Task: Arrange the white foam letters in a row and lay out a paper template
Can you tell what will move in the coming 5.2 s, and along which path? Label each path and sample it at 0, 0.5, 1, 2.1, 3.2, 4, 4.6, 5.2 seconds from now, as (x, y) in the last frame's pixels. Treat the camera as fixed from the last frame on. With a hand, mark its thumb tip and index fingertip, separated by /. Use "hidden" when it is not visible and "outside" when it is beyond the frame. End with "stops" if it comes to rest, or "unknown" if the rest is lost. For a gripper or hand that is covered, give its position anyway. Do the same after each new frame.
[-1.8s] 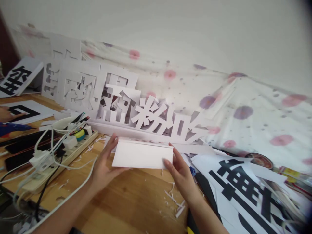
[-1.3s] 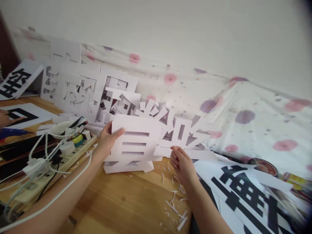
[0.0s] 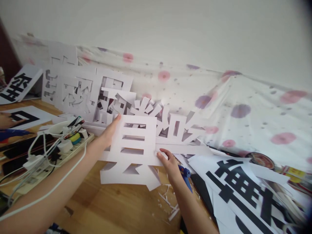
white foam character 具: (133, 150) (135, 148) (138, 147) (134, 149) (139, 149) (141, 151) (137, 150) (137, 150)
right hand: (158, 152)/(160, 149) (156, 156)/(160, 151) (165, 145)/(174, 145) (161, 149)/(165, 146) (169, 149)/(169, 152) (173, 153)/(173, 155) (168, 156)/(168, 157) (168, 157)/(168, 158)

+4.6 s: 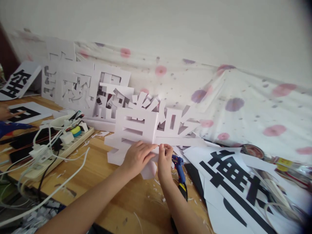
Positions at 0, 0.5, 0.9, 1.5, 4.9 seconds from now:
white foam character 具: (134, 140) (134, 140) (135, 142) (132, 148) (232, 122)
left hand: (155, 152)/(160, 146) (149, 149)/(150, 150) (120, 142)/(118, 138) (116, 138)/(112, 133) (153, 145)/(155, 133)
right hand: (162, 144)/(163, 146) (162, 145)/(162, 147) (164, 145)/(164, 148) (162, 144)/(161, 147) (257, 134)/(264, 131)

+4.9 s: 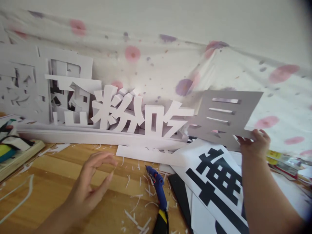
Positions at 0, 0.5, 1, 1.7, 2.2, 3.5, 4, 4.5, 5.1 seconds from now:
white foam character 具: (222, 120) (219, 125) (215, 132) stops
paper template with black 博 character: (219, 182) (219, 182) (219, 182) (224, 187) (248, 178) (122, 134) (101, 186) (92, 193) (97, 186)
left hand: (109, 174)/(110, 156) (115, 175)/(114, 160) (118, 172)/(117, 158) (114, 182)/(115, 167) (116, 183)/(118, 170) (114, 151)/(114, 143) (66, 174)/(72, 167) (63, 176)/(68, 161) (49, 171)/(55, 158)

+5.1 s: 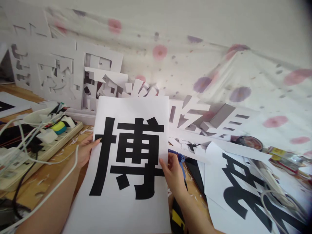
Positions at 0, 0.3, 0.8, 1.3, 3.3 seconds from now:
paper template with black 博 character: (131, 157) (132, 159) (137, 159) (162, 150) (129, 156)
left hand: (103, 140)/(102, 132) (106, 141)/(105, 137) (105, 139)/(103, 136) (103, 137)/(102, 136) (106, 140)/(106, 141)
right hand: (161, 158)/(163, 157) (163, 159)/(166, 161) (170, 157)/(170, 159) (196, 155)/(198, 158) (161, 152)/(158, 149)

